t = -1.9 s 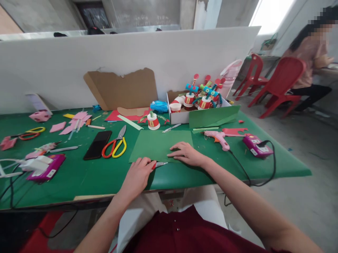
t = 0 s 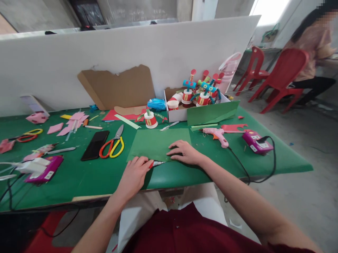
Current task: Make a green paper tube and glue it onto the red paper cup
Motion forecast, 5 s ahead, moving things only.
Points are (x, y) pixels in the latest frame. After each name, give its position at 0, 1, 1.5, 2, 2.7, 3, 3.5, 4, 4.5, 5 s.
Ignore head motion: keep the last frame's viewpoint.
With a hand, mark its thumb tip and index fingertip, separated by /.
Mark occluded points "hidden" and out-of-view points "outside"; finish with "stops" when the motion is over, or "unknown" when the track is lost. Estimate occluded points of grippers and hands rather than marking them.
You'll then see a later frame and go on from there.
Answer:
red utility knife: (154, 164) (156, 163) (157, 164) (158, 165) (157, 166) (158, 166) (161, 165) stops
left hand: (147, 167)/(153, 163) (152, 166)/(158, 161) (151, 167)/(158, 163) (151, 167)/(159, 163) (151, 168)/(158, 163) (152, 169)/(160, 163) (156, 168)/(161, 162) stops
right hand: (170, 158)/(166, 156) (169, 160)/(170, 160) (170, 158)/(171, 159) (170, 158)/(171, 159) (170, 158)/(172, 159) (170, 158)/(171, 159) (179, 158)/(170, 158) stops

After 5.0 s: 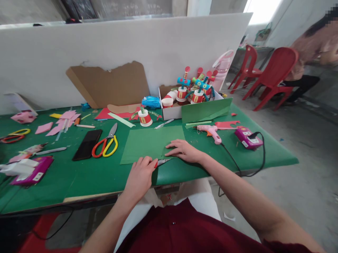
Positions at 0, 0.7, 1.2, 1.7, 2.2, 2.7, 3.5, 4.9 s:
right hand: (173, 153)/(165, 156) (175, 150)/(168, 148) (178, 155)/(170, 153) (178, 155)/(171, 155) (176, 153)/(173, 150) (176, 152)/(174, 156) (173, 159)/(176, 161) (173, 159)/(174, 160)

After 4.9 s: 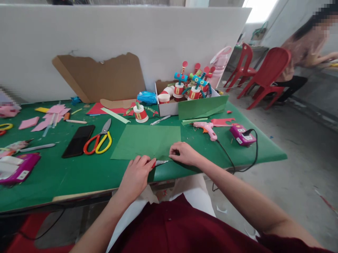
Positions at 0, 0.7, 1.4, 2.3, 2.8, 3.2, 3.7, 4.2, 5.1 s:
left hand: (148, 167)/(156, 161) (144, 165)/(151, 159) (142, 168)/(150, 163) (143, 169)/(152, 166) (145, 169)/(153, 167) (146, 170)/(153, 168) (147, 170)/(155, 168) (148, 170)/(156, 167) (152, 170)/(160, 165)
right hand: (170, 155)/(170, 156) (168, 158)/(160, 150) (168, 158)/(155, 160) (172, 158)/(155, 160) (170, 158)/(154, 160) (170, 158)/(155, 160) (169, 158)/(155, 160) (170, 158)/(158, 156) (171, 161)/(160, 155)

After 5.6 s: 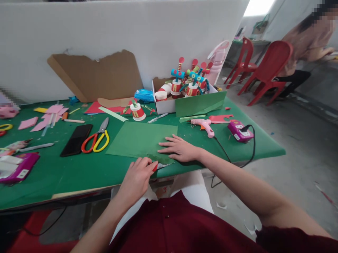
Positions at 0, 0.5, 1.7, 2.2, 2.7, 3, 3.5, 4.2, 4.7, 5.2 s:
green paper sheet: (144, 141) (145, 141) (149, 143) (150, 142) (149, 137) (145, 139) (144, 139) (145, 138) (155, 125) (143, 128)
red utility knife: (155, 167) (132, 163) (115, 132) (119, 128) (114, 123) stops
narrow green paper strip: hidden hidden (199, 155) (199, 155) (200, 147) (196, 148) (200, 150) (172, 179) (179, 188) (184, 196)
left hand: (150, 169)/(158, 164) (125, 171)/(134, 159) (105, 119)/(107, 118) (107, 112)/(109, 113) (135, 154)/(140, 155) (130, 153)/(137, 156) (131, 154)/(138, 155) (132, 153)/(139, 154) (120, 141)/(129, 140) (107, 145)/(121, 139)
right hand: (169, 157)/(158, 152) (162, 158)/(157, 151) (177, 140)/(167, 138) (188, 144)/(188, 145) (204, 148)/(198, 148) (199, 167)/(193, 167) (202, 145)/(199, 139) (192, 182)/(184, 189) (172, 120)/(162, 132) (149, 125)/(150, 121)

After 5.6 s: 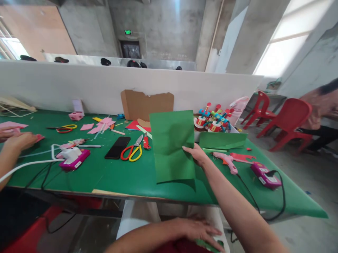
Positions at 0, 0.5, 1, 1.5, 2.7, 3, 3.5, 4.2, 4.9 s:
green paper sheet: (173, 146) (176, 137) (174, 143) (182, 138) (181, 138) (182, 137) (182, 137) (182, 137) (171, 124)
right hand: (181, 148)/(181, 145) (184, 136)/(183, 133) (182, 139)/(182, 138) (189, 133)/(189, 133) (189, 133)/(189, 133) (190, 133)/(189, 133) (190, 133)/(189, 133) (190, 133)/(189, 133) (181, 135)/(180, 136)

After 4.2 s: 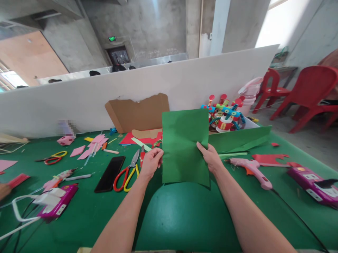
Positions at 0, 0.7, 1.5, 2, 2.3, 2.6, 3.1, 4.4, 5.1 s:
green paper sheet: (185, 147) (168, 134) (178, 143) (179, 144) (179, 143) (178, 142) (182, 153) (187, 146) (191, 151)
left hand: (166, 150)/(163, 156) (161, 145)/(157, 153) (171, 152)/(165, 158) (173, 154)/(166, 160) (173, 154)/(166, 160) (171, 153)/(163, 160) (163, 151)/(163, 151) (162, 148)/(161, 148) (152, 145)/(152, 147)
right hand: (195, 141)/(194, 140) (183, 149)/(182, 150) (170, 158)/(172, 160) (174, 158)/(173, 162) (174, 159)/(173, 163) (172, 158)/(173, 162) (192, 146)/(192, 144) (197, 142)/(197, 141) (202, 146)/(200, 144)

